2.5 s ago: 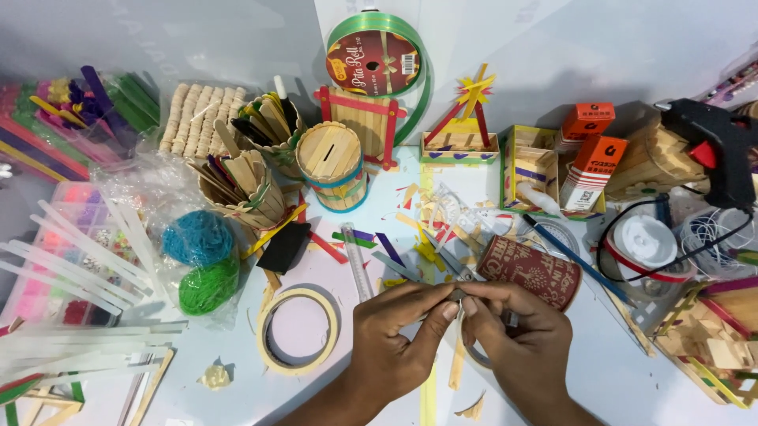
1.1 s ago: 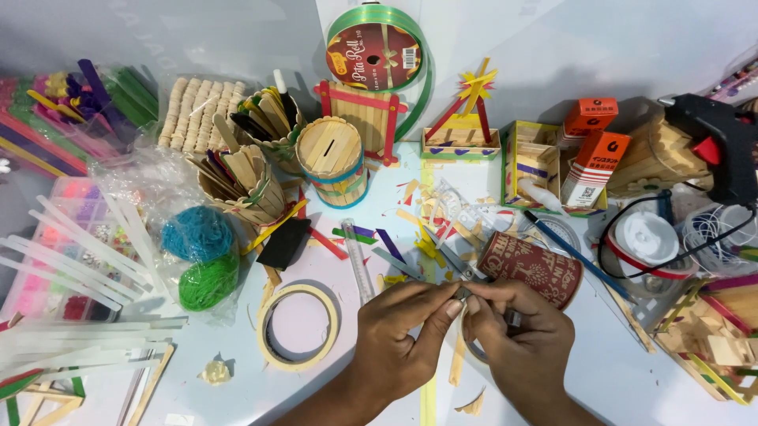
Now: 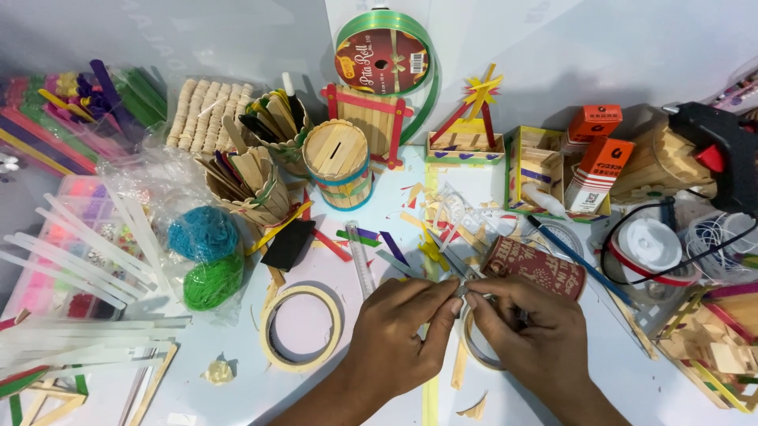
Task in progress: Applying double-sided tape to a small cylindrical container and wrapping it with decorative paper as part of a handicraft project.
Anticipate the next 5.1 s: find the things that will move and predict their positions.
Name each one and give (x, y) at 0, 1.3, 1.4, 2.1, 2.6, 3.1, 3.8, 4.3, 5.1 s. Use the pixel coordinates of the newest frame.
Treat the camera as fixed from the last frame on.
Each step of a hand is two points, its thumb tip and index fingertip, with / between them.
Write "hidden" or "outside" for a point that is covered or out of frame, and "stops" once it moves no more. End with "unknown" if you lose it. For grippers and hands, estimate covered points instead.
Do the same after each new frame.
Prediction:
clear plastic blade case: (448, 301) (401, 300) (398, 297) (336, 253) (333, 255) (335, 251) (350, 267) (362, 274) (368, 278)
dark snap-off blade: (399, 264) (399, 264) (399, 264) (399, 264) (396, 265) (396, 269) (423, 255) (404, 268) (408, 272)
left hand: (455, 301)/(460, 282) (425, 301)/(436, 307) (420, 300)/(434, 296) (362, 248)/(367, 226) (356, 250)/(354, 215) (360, 256)/(356, 211) (381, 274)/(374, 214) (388, 276)/(398, 249) (370, 265)/(390, 231)
right hand: (473, 298)/(469, 286) (501, 290)/(490, 267) (521, 278)/(508, 260) (458, 237)/(465, 271) (415, 278)/(422, 270) (416, 274)/(417, 268) (451, 262)/(459, 274) (433, 271)/(444, 279) (437, 269)/(452, 282)

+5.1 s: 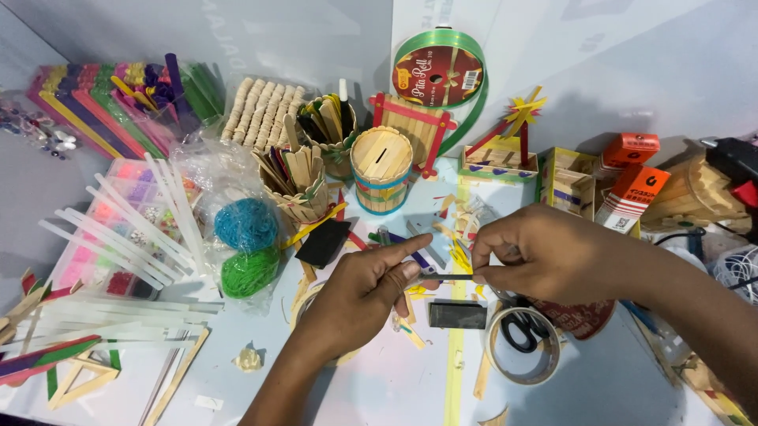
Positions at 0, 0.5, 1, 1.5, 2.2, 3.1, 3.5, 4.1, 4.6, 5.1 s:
clear plastic blade case: (409, 279) (421, 289) (394, 276) (401, 271) (425, 262) (423, 263) (407, 266) (414, 268) (405, 275) (404, 276)
dark snap-off blade: (448, 277) (434, 285) hidden hidden hidden hidden hidden hidden hidden hidden
small clear case cap: hidden hidden hidden (464, 220) (452, 244) (448, 255) (449, 239) (465, 232) (453, 240) (433, 257)
left hand: (414, 266)/(431, 236) (415, 248)/(449, 255) (379, 232)/(440, 237) (397, 273)/(438, 240) (424, 267)/(445, 245) (423, 267)/(443, 246) (421, 262)/(438, 238) (424, 268)/(447, 241) (428, 264)/(426, 213) (406, 268)/(410, 214)
right hand: (477, 277)/(490, 290) (448, 268)/(454, 283) (471, 200)/(444, 210) (463, 230)/(443, 201) (464, 243)/(452, 235) (450, 261)/(452, 250) (463, 250)/(464, 240) (463, 243)/(459, 217) (454, 252)/(453, 227) (435, 267)/(436, 249)

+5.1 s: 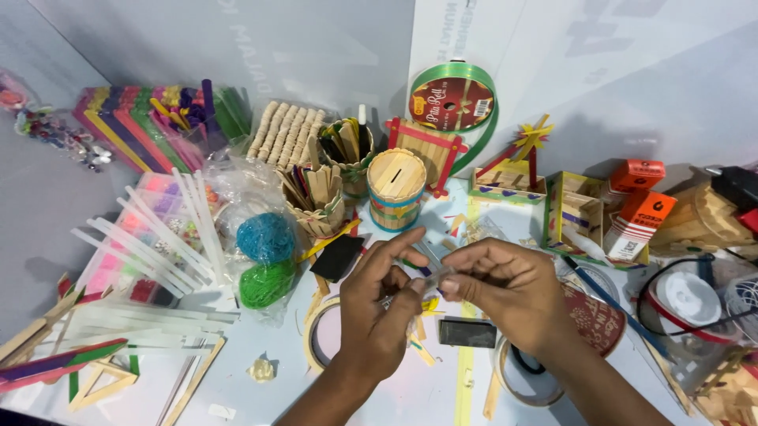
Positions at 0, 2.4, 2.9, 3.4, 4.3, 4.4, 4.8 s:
silver snap-off blade: (431, 254) (436, 251) (443, 252) (470, 235) (414, 246) (413, 248) (508, 188)
right hand: (444, 284)/(445, 266) (451, 263)/(449, 266) (452, 267)/(458, 265) (481, 256)/(480, 249) (433, 272)/(431, 256) (433, 271)/(429, 266) (518, 223)/(512, 210)

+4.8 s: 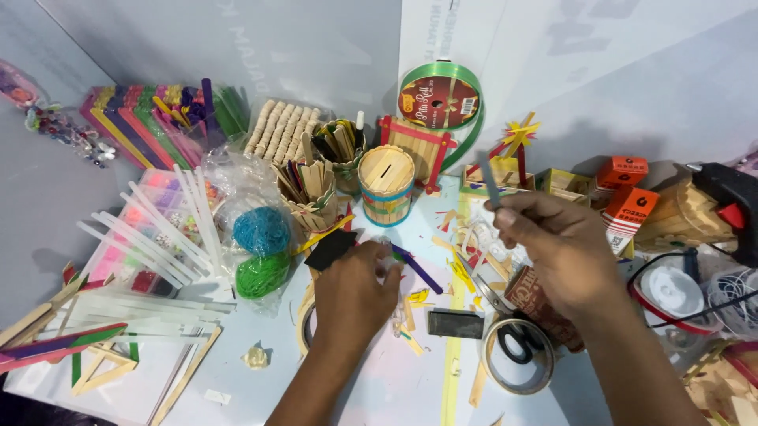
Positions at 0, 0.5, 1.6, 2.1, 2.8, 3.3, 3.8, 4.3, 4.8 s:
silver snap-off blade: (489, 181) (481, 212) (471, 220) (445, 245) (403, 237) (394, 233) (395, 233) (432, 216) (461, 207)
small yellow knife slider: (418, 296) (418, 296) (453, 265) (450, 270) (444, 250) (431, 258) (425, 256) hidden hidden
left hand: (397, 269)/(386, 255) (413, 275)/(399, 254) (447, 273)/(448, 259) (447, 269)/(448, 266) (408, 246)/(408, 248) (397, 238)/(399, 241) (403, 243)/(401, 242) (415, 253)/(407, 240) (400, 282)/(388, 252)
right hand: (505, 218)/(499, 205) (494, 247)/(483, 238) (479, 251)/(479, 253) (459, 272)/(454, 274) (452, 261)/(449, 255) (435, 268)/(424, 242) (429, 262)/(421, 251) (458, 238)/(454, 236) (499, 222)/(499, 229)

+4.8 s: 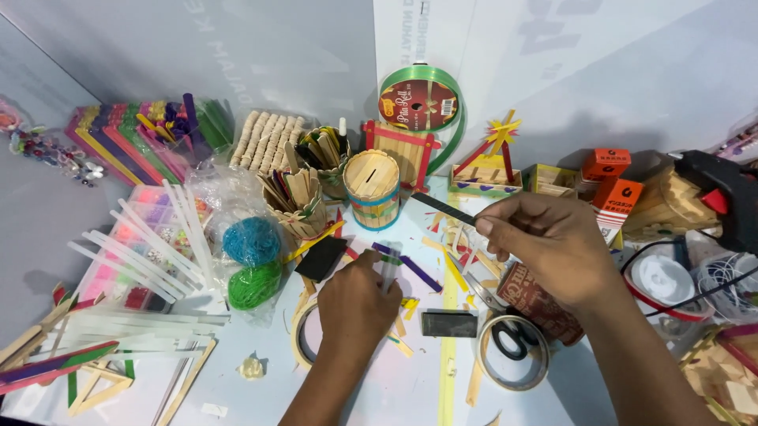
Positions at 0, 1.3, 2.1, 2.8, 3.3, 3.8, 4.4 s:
clear utility knife handle: (388, 270) (386, 251) (386, 251) (401, 255) (393, 251) (386, 246) (383, 246)
silver snap-off blade: (444, 209) (480, 249) (472, 252) (457, 263) (424, 252) (416, 245) (412, 245)
small yellow knife slider: hidden hidden hidden hidden (457, 253) (449, 242) (441, 241)
left hand: (391, 287)/(378, 257) (380, 249)/(379, 240) (385, 249)/(381, 242) (400, 252)/(399, 244) (389, 247)/(387, 241) (383, 241)/(380, 235) (380, 242)/(379, 235)
right hand: (482, 222)/(482, 229) (521, 249)/(522, 259) (507, 252)/(505, 262) (493, 267)/(486, 265) (461, 246)/(450, 239) (453, 237)/(447, 232) (448, 236)/(445, 230)

